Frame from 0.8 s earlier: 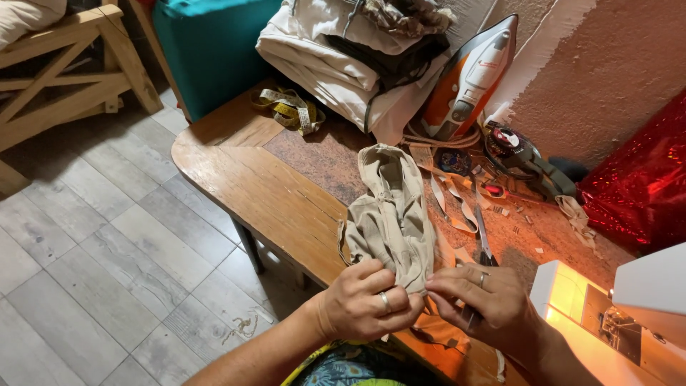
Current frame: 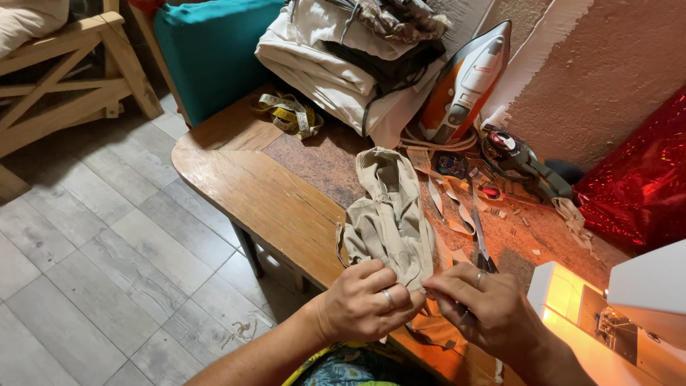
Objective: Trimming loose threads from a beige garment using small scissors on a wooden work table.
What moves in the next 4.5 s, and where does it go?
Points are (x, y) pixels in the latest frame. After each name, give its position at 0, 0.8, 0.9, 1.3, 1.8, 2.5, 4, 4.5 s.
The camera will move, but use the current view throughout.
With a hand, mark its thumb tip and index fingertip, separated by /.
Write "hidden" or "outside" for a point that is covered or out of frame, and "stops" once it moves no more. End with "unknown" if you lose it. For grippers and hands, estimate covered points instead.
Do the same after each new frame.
left hand: (423, 297)/(420, 291) (426, 275)/(416, 280) (426, 278)/(415, 281) (408, 272)/(403, 277) (422, 268)/(400, 278) (417, 274)/(405, 281) (370, 244)/(367, 256) (394, 260)/(384, 264)
right hand: (436, 298)/(427, 279) (451, 301)/(441, 307) (453, 297)/(443, 307) (438, 289)/(425, 293) (433, 285)/(423, 270) (438, 292)/(428, 297) (441, 254)/(438, 263) (436, 268)/(427, 273)

